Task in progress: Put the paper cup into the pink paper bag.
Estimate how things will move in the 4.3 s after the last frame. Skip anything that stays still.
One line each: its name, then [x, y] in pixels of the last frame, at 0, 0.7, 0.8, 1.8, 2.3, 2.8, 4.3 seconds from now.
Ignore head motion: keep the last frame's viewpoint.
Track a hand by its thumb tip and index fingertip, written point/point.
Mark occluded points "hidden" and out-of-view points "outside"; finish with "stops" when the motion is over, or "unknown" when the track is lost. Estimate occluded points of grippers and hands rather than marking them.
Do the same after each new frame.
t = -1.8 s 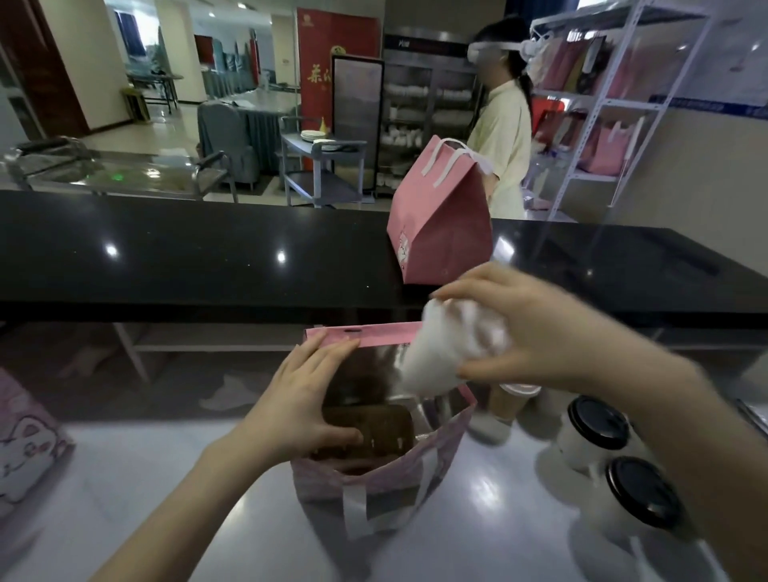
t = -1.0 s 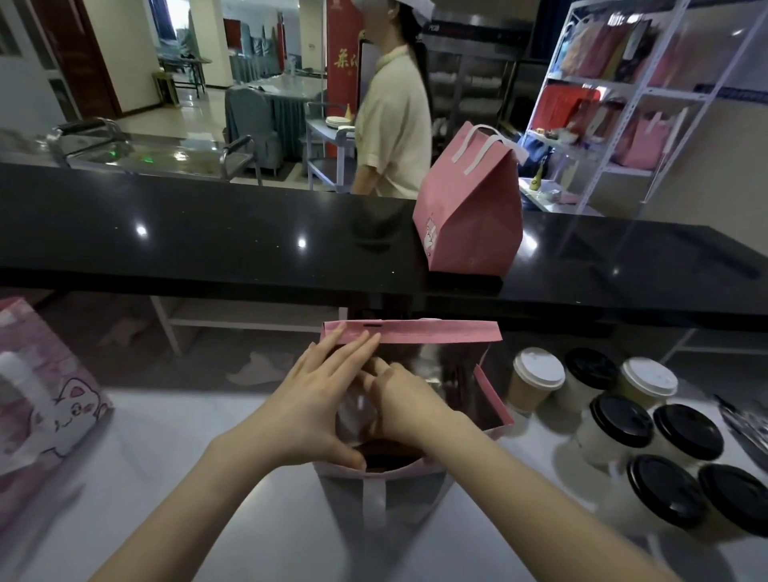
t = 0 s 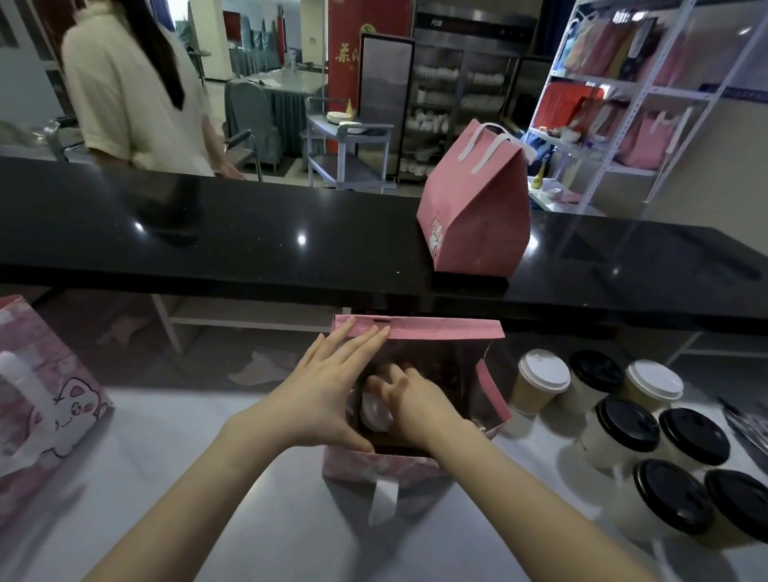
pink paper bag with white handles: [414, 406] [415, 406] [415, 405] [390, 409] [359, 419] [378, 419] [419, 415]
brown paper cup with white lid: [539, 382] [539, 382] [539, 382] [539, 382] [534, 383] [533, 356] [425, 400]
left hand: [373, 444]/[389, 327] [371, 441]/[384, 322] [371, 440]/[381, 321] [458, 363]/[440, 313] [430, 381]/[428, 320] [445, 394]/[430, 320] [423, 445]/[411, 331]
right hand: [382, 415]/[364, 373] [359, 412]/[352, 383] [368, 414]/[355, 386] [529, 383]/[523, 378] [537, 383]/[528, 346] [541, 369]/[527, 322] [433, 409]/[412, 363]

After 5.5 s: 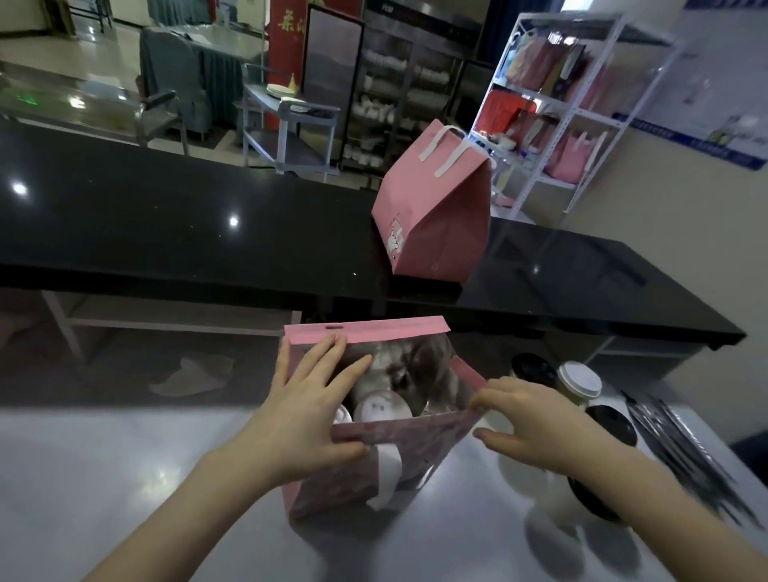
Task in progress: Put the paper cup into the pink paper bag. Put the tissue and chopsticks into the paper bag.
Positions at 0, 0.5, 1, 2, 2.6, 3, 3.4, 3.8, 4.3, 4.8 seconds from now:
pink paper bag with white handles: [378, 420] [406, 417] [340, 418] [340, 418] [340, 418] [340, 418] [340, 418] [340, 418] [340, 418] [357, 415]
white tissue: hidden hidden hidden [625, 445] [615, 412] [615, 412] [636, 401] [699, 390] [662, 379] [529, 374]
left hand: [372, 443]/[372, 345] [450, 427]/[451, 351] [683, 413]/[669, 404] [629, 429]/[623, 421] [604, 390]/[598, 372] [599, 391]/[598, 370] [634, 379]/[638, 379] [694, 361]/[697, 366] [655, 388]/[660, 366] [431, 376]/[432, 346]
right hand: [472, 426]/[466, 410] [531, 416]/[516, 399] [693, 418]/[679, 407] [635, 437]/[638, 431] [631, 407]/[633, 402] [632, 410]/[634, 405] [651, 405]/[655, 404] [714, 397]/[726, 395] [667, 376]/[672, 369] [535, 344]/[529, 341]

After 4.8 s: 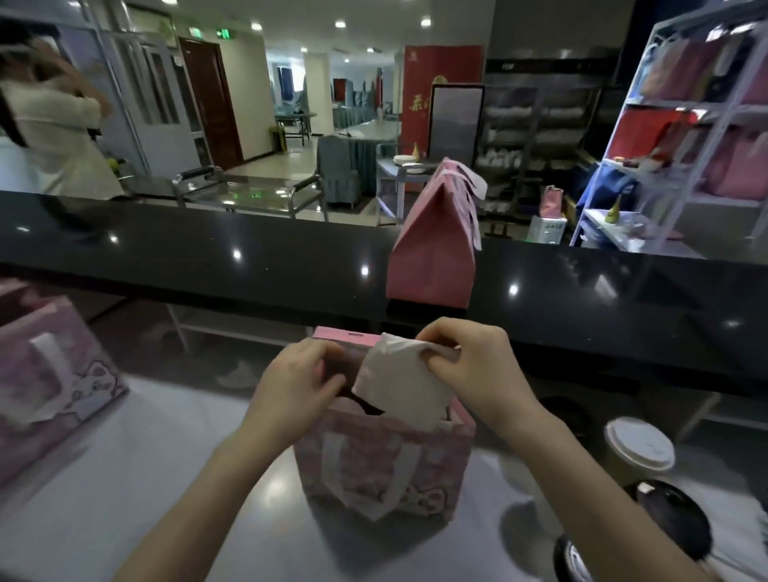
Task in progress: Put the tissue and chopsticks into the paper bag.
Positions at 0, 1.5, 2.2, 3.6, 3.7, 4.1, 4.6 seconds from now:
pink paper bag with white handles: [384, 442] [305, 414] stops
white tissue: [402, 379] [366, 410] stops
wrapped dark chopsticks: hidden hidden outside outside outside [619, 419] [366, 374]
left hand: [342, 378]/[346, 350] [632, 434]/[641, 430] outside outside outside [582, 421]/[588, 406] [340, 375]/[347, 365]
right hand: [430, 353]/[416, 347] [702, 468]/[692, 458] outside outside outside [650, 435]/[640, 420] [396, 382]/[386, 365]

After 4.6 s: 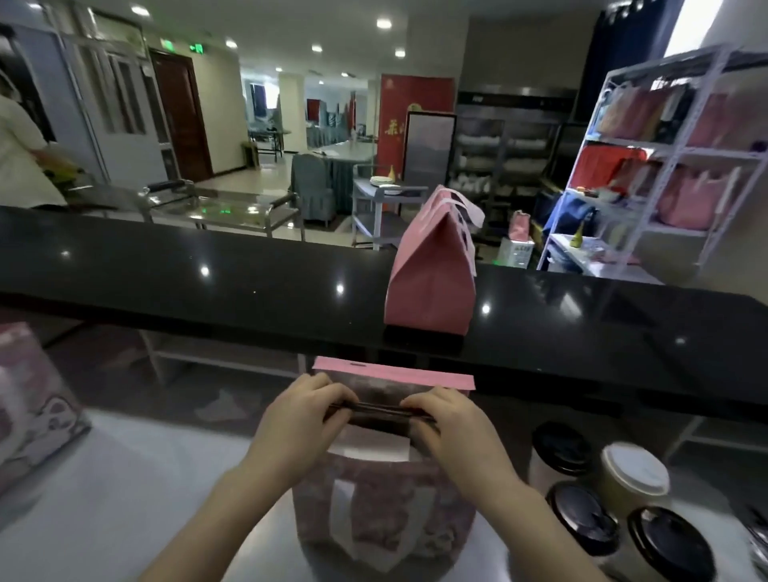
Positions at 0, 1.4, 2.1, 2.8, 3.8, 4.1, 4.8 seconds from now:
pink paper bag with white handles: [384, 480] [385, 467] [380, 485] [379, 493] [377, 493] [367, 492] [353, 498]
left hand: [350, 411]/[357, 400] [348, 436]/[351, 355] [327, 426]/[328, 421] [344, 439]/[345, 431] [312, 440]/[315, 429] [308, 469]/[304, 467] outside/[306, 512]
right hand: [410, 418]/[399, 400] [433, 398]/[414, 396] [468, 459]/[451, 441] [438, 441]/[423, 431] [455, 435]/[436, 432] [427, 402]/[417, 384] outside/[403, 518]

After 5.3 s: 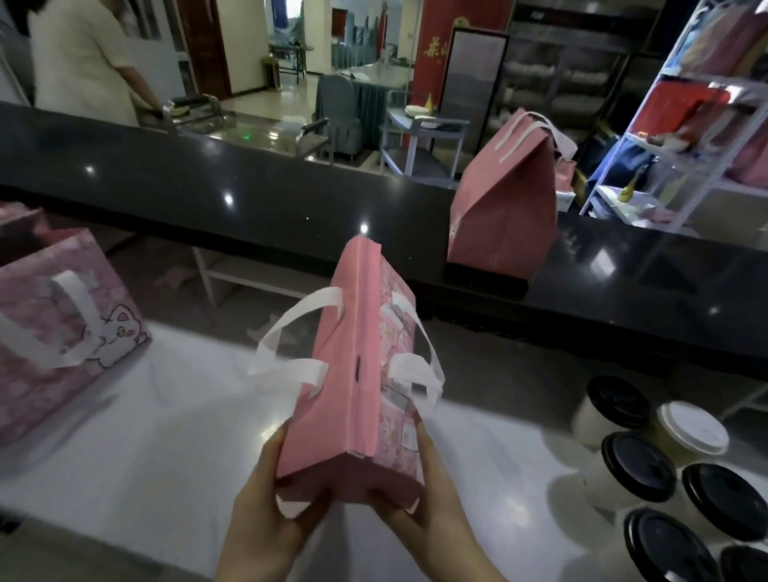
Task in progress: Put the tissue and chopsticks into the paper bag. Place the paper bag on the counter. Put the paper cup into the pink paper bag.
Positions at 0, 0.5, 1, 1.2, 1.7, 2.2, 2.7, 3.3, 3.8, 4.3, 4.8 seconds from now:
pink paper bag with white handles: [358, 378] [367, 244] [395, 191] [399, 180] stops
pink paper bag with white handles: [62, 330] [62, 330] [62, 330] [62, 330] [62, 330] [62, 330] outside outside [139, 304] [421, 376] [468, 387]
left hand: [334, 500]/[300, 417] [342, 350]/[309, 281] [367, 235]/[362, 177] [365, 228]/[362, 176] [322, 228]/[318, 187] [120, 302]/[126, 290] outside outside [152, 312]/[144, 308] [383, 367]/[382, 362] [417, 347]/[436, 304]
right hand: [370, 492]/[408, 406] [389, 347]/[426, 254] [395, 233]/[432, 175] [399, 224]/[434, 176] [400, 203]/[435, 160] [211, 271]/[197, 249] [28, 272]/outside [31, 266]/[40, 266] [253, 304]/[261, 308] [472, 379]/[472, 382] [626, 474]/[634, 432]

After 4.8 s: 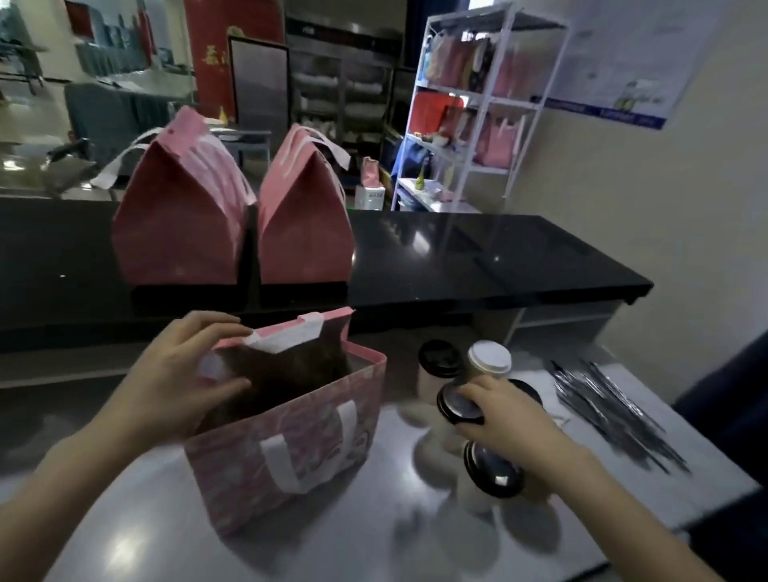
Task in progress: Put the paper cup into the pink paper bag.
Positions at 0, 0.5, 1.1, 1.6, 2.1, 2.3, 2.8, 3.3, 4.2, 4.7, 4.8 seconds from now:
pink paper bag with white handles: [290, 420] [298, 428] [318, 428] [312, 423] [333, 435] [334, 439] [331, 439] [334, 443] [346, 438] [312, 437] [316, 437]
white paper cup with black lid: [488, 478] [474, 472] [350, 311] [250, 416] [264, 438] [271, 450] [277, 452] [288, 437] [326, 427] stops
left hand: [243, 391]/[250, 340] [285, 416]/[291, 353] [259, 394]/[258, 351] [251, 471]/[231, 346] [249, 506]/[242, 362] [255, 511]/[253, 366] [260, 498]/[262, 362] [253, 414]/[252, 338] [309, 359]/[299, 326] [387, 416]/[376, 345] [395, 438]/[377, 358]
right hand: [453, 425]/[452, 387] [476, 494]/[475, 429] [387, 350]/[369, 270] [270, 440]/[241, 369] [275, 463]/[256, 387] [277, 470]/[263, 394] [276, 469]/[268, 403] [267, 446]/[274, 392] [432, 398]/[425, 394] [464, 412]/[453, 370] [456, 421]/[447, 374]

